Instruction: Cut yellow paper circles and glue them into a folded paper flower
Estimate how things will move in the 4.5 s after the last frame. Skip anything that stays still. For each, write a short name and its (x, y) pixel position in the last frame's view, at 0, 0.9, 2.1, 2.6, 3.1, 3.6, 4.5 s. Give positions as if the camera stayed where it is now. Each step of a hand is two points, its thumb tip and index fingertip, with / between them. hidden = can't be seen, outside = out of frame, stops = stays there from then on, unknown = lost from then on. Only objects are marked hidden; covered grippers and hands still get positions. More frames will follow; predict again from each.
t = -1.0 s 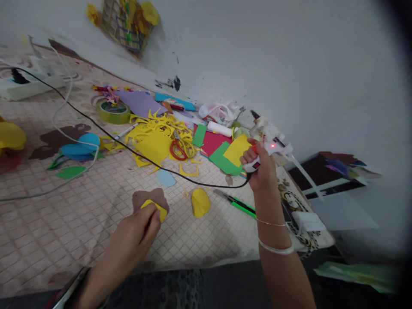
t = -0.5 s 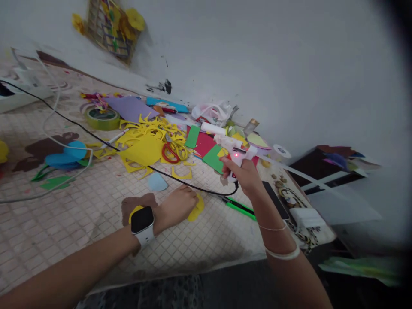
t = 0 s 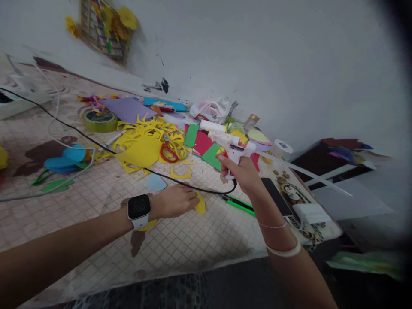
white hot glue gun: (236, 150) (203, 187) (159, 210) (165, 214) (165, 206) (167, 212) (173, 207)
pile of folded yellow paper circles: (200, 204) (182, 221) stops
left hand: (192, 204)/(195, 204) (135, 239)/(142, 208) (135, 239)/(141, 229) (130, 239)/(137, 231) (132, 237)/(137, 231) (131, 234)/(137, 227) (132, 232)/(137, 226)
right hand: (218, 156)/(221, 168) (199, 199)/(203, 197) (165, 213)/(176, 210) (170, 215)/(178, 212) (169, 212)/(178, 210) (176, 213)/(184, 212) (177, 205)/(188, 205)

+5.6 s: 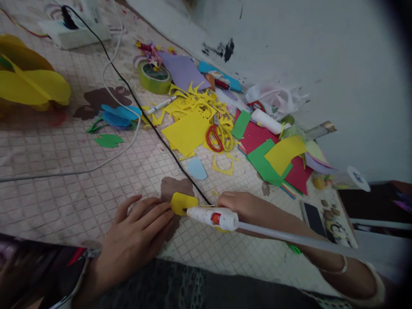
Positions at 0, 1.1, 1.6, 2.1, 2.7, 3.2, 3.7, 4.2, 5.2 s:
white hot glue gun: (212, 217) hidden hidden (226, 217) (213, 212) (222, 217) (218, 206) (215, 205) (203, 198)
left hand: (172, 220)/(178, 215) (359, 259)/(310, 251) (331, 247)/(282, 241) (265, 212)/(261, 176) (172, 225)/(179, 220) (170, 225)/(180, 219) stops

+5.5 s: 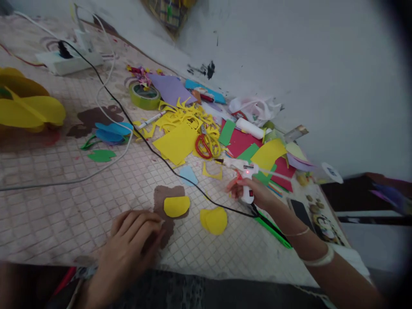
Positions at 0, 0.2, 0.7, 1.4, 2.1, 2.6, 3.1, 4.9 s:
white hot glue gun: (243, 171) (257, 179) (245, 169) (249, 178) stops
folded yellow paper circle: hidden hidden (219, 222) (220, 221) (226, 222) (199, 224) (179, 199) (178, 200)
left hand: (161, 231)/(159, 236) (158, 234)/(154, 244) (160, 235)/(155, 242) (169, 239)/(162, 246) (190, 245)/(194, 244) (183, 236)/(183, 238) (169, 207)/(165, 220) unknown
right hand: (235, 182)/(229, 192) (247, 184)/(242, 195) (235, 173)/(240, 183) (225, 217)/(228, 217) (235, 223)/(234, 222) (216, 231)/(211, 228) (191, 203)/(192, 216) (190, 202)/(191, 214)

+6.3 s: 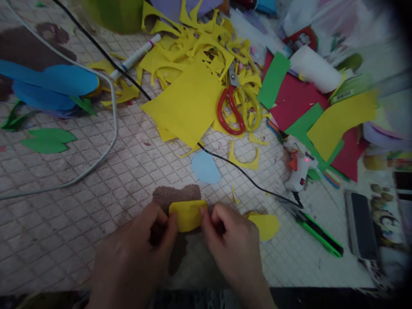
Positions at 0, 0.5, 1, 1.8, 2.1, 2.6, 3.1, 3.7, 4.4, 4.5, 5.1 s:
white hot glue gun: (301, 166) (301, 166) (301, 166) (360, 161) outside (244, 260) (221, 242) (216, 235) (229, 232) (213, 230) (221, 242)
left hand: (172, 215)/(165, 235) (185, 266)/(193, 223) (186, 261)/(195, 221) (205, 264)/(214, 229) (204, 260)/(215, 228) (143, 278)/(156, 268) (169, 267)/(180, 254) (171, 263)/(180, 250) (170, 258)/(180, 245) (170, 257)/(178, 244) (172, 264)/(180, 244)
right hand: (206, 211)/(215, 234) (180, 263)/(191, 211) (172, 268)/(189, 210) (321, 166)/(311, 162) (402, 217)/(369, 184) (262, 289)/(247, 261) (236, 265)/(239, 251) (235, 253)/(247, 252) (239, 251)/(251, 248) (230, 250)/(241, 245) (239, 254)/(249, 252)

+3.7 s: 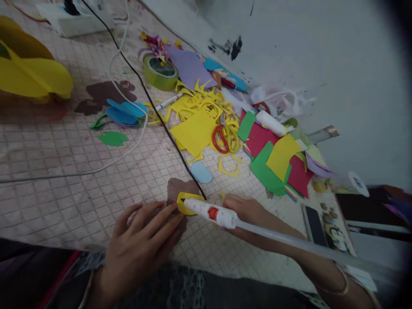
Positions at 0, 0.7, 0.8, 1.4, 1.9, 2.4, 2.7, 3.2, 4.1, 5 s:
white hot glue gun: (210, 212) (218, 208) (207, 208) (212, 217) (223, 213) (219, 215) (226, 208) (225, 221) (216, 211) (220, 228)
right hand: (222, 224)/(230, 223) (225, 220)/(233, 221) (219, 220)/(226, 218) (225, 225)/(231, 223) (231, 223)/(238, 222) (233, 230)/(229, 221) (235, 222)/(240, 221) (239, 228)/(244, 228) (230, 224)/(237, 221) (234, 238)/(236, 232)

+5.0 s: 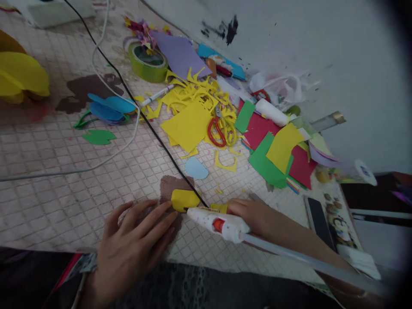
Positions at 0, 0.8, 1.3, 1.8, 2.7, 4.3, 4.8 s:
white hot glue gun: (217, 224) (279, 190) (270, 187) stops
folded yellow paper circle: hidden (237, 212) (236, 212) (213, 251) (187, 205) stops
left hand: (175, 224)/(181, 212) (168, 228)/(174, 220) (154, 238)/(158, 241) (192, 267)/(192, 249) (176, 196)/(172, 207) unknown
right hand: (231, 235)/(233, 229) (276, 185)/(258, 193) (251, 222)/(248, 216) (225, 251)/(226, 253) (201, 197)/(202, 207) stops

